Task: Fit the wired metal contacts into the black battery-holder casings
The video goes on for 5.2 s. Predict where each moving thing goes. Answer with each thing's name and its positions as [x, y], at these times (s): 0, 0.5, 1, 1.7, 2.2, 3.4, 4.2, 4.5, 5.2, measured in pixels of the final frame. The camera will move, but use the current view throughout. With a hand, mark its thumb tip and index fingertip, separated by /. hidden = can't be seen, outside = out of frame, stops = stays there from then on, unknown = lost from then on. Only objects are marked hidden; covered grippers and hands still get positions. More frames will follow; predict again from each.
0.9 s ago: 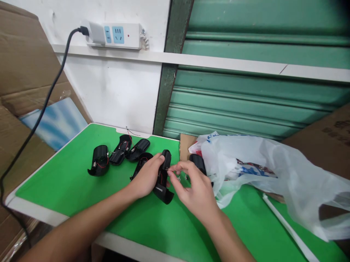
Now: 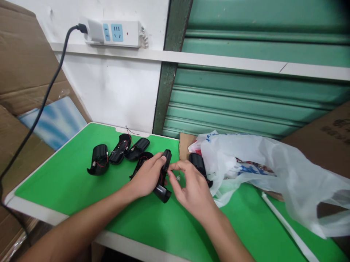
black battery-holder casing: [162, 176] [163, 176] [164, 177] [165, 178] [166, 177] [175, 168] stops
metal contact with thin wire: [167, 170] [168, 169] [168, 170] [168, 171] [167, 174] [176, 167] [174, 166] stops
left hand: [167, 156]/[169, 165] [166, 156]/[168, 166] [165, 157]/[172, 165] [165, 156]/[174, 160] [167, 158]/[175, 161] [176, 164]/[177, 151] [176, 163]/[177, 148] [175, 164]/[176, 149] [171, 167]/[175, 151]
right hand: [172, 171]/[171, 171] [172, 171]/[169, 170] [173, 174]/[164, 176] [172, 173]/[166, 169] [172, 176]/[166, 179] [182, 163]/[186, 143] [178, 163]/[186, 142] [178, 164]/[185, 143] [174, 167]/[184, 144]

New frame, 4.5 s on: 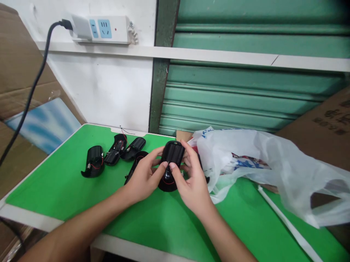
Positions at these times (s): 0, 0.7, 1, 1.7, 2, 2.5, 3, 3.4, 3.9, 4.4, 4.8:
black battery-holder casing: [171, 166] [169, 166] [170, 164] [170, 168] [173, 169] [174, 169] [173, 169] [167, 164] [152, 152] [155, 156] [156, 157]
left hand: [170, 162]/[171, 147] [166, 166]/[170, 150] [168, 164]/[171, 147] [172, 165]/[176, 149] [175, 166]/[179, 153] [179, 168]/[183, 155] [171, 161]/[176, 157] [171, 156]/[173, 153] [151, 143]/[156, 142] [152, 143]/[160, 141] [158, 146]/[163, 147]
right hand: [173, 162]/[180, 141] [169, 166]/[179, 142] [171, 163]/[178, 142] [177, 159]/[178, 145] [179, 158]/[181, 145] [181, 157]/[183, 145] [180, 157]/[182, 146] [186, 154]/[185, 146] [175, 171]/[179, 173] [180, 172]/[177, 175] [172, 172]/[172, 176]

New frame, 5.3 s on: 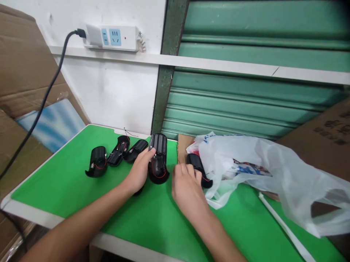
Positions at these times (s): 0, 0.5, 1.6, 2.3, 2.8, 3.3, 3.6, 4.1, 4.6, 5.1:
black battery-holder casing: [158, 158] [157, 157] [163, 159] [166, 170] [166, 170] [167, 173] [167, 173] [166, 173] stops
metal contact with thin wire: hidden [176, 164] [185, 157] [173, 164] [171, 166] [173, 169] [175, 168] [174, 168] [171, 170] [170, 169]
left hand: [157, 147]/[163, 152] [156, 145]/[160, 150] [167, 149]/[168, 154] [167, 157]/[173, 153] [167, 156]/[172, 151] [168, 158]/[175, 157] [170, 156]/[175, 158] [167, 154]/[173, 156] [164, 152]/[172, 158] [163, 151]/[172, 157]
right hand: [178, 174]/[174, 176] [183, 166]/[177, 169] [186, 160]/[187, 155] [175, 165]/[173, 164] [175, 167]/[171, 167] [175, 169]/[172, 172] [178, 167]/[175, 171] [179, 168]/[176, 171] [175, 170]/[171, 172] [174, 171]/[169, 172]

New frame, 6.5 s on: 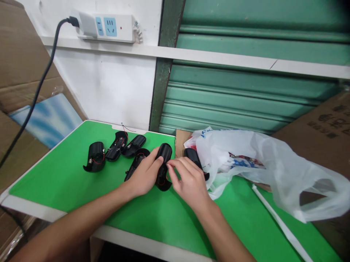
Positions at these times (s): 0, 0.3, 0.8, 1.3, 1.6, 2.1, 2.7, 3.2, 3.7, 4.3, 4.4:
black battery-holder casing: [164, 167] [163, 165] [164, 163] [165, 163] [167, 162] [166, 162] [166, 162] [166, 162] stops
left hand: [163, 155]/[169, 149] [163, 162]/[168, 150] [168, 160]/[171, 146] [172, 162]/[167, 143] [171, 161]/[170, 143] [171, 161]/[167, 137] [170, 160]/[166, 136] [169, 161]/[167, 138] [169, 160]/[168, 140] stops
right hand: [170, 165]/[167, 167] [171, 165]/[167, 167] [178, 160]/[175, 149] [174, 160]/[170, 153] [175, 159]/[172, 154] [174, 159]/[173, 151] [171, 161]/[170, 150] [171, 160]/[168, 152] [171, 161]/[167, 151] [172, 159]/[171, 154] [173, 160]/[171, 154]

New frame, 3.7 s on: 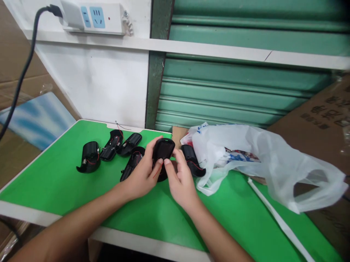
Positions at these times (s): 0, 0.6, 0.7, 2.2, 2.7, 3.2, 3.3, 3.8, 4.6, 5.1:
left hand: [164, 158]/[163, 137] [164, 160]/[164, 137] [163, 160]/[164, 138] [166, 158]/[163, 145] [165, 159]/[164, 145] [165, 159]/[164, 147] [165, 159]/[165, 148] [164, 160]/[164, 147] [171, 158]/[170, 150] [162, 149]/[167, 147]
right hand: [166, 158]/[162, 149] [167, 157]/[166, 151] [168, 157]/[166, 152] [168, 157]/[163, 150] [168, 158]/[163, 150] [168, 158]/[163, 149] [168, 158]/[163, 150] [167, 158]/[162, 150] [168, 155]/[166, 149] [169, 155]/[170, 147]

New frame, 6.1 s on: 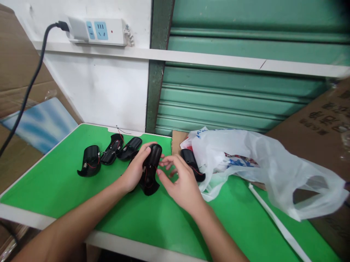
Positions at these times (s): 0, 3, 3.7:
left hand: [152, 144]/[158, 143] [130, 153]/[137, 152] [145, 158]/[145, 158]

